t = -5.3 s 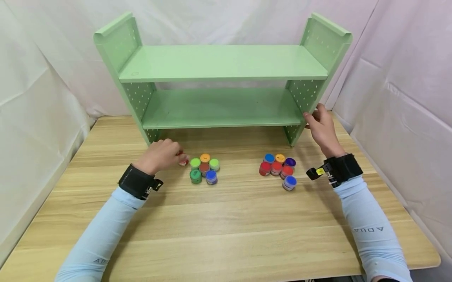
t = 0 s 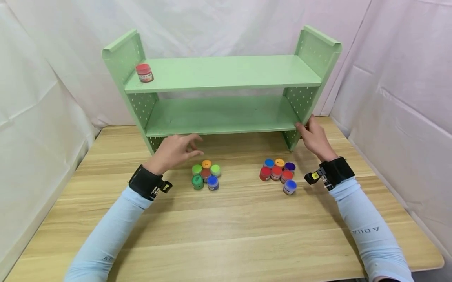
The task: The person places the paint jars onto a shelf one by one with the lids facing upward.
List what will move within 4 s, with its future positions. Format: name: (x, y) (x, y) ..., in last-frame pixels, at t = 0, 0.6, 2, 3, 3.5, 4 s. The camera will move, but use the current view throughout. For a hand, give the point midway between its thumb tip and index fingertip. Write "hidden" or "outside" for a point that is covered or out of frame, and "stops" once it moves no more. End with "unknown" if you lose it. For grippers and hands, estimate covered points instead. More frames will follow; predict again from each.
lime green paint jar: (197, 170) (197, 170) (191, 163) (188, 150) (189, 143) (187, 126)
left hand: (201, 149) (199, 167) (193, 164) (189, 152) (189, 143) (187, 126)

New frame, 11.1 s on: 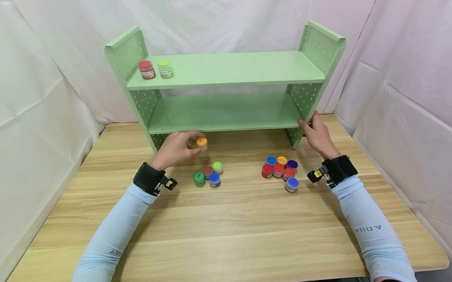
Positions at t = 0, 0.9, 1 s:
orange paint jar: (202, 143) (198, 123) (198, 121)
left hand: (204, 144) (199, 122) (197, 119)

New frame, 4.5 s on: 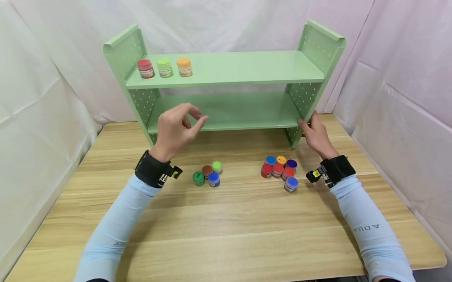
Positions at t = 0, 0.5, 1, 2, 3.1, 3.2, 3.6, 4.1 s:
pale lime green paint jar: (217, 168) (217, 168) (218, 167) (205, 156) (205, 153) (205, 151) (207, 144) (209, 131)
left hand: (202, 117) (212, 146) (218, 165) (207, 155) (206, 155) (206, 152) (209, 143) (210, 131)

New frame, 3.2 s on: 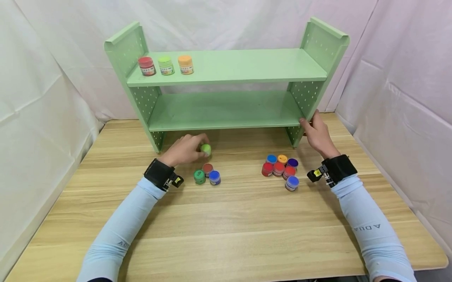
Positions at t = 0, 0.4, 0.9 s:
pale lime green paint jar: (206, 150) (208, 142) (210, 130)
left hand: (208, 151) (210, 142) (211, 130)

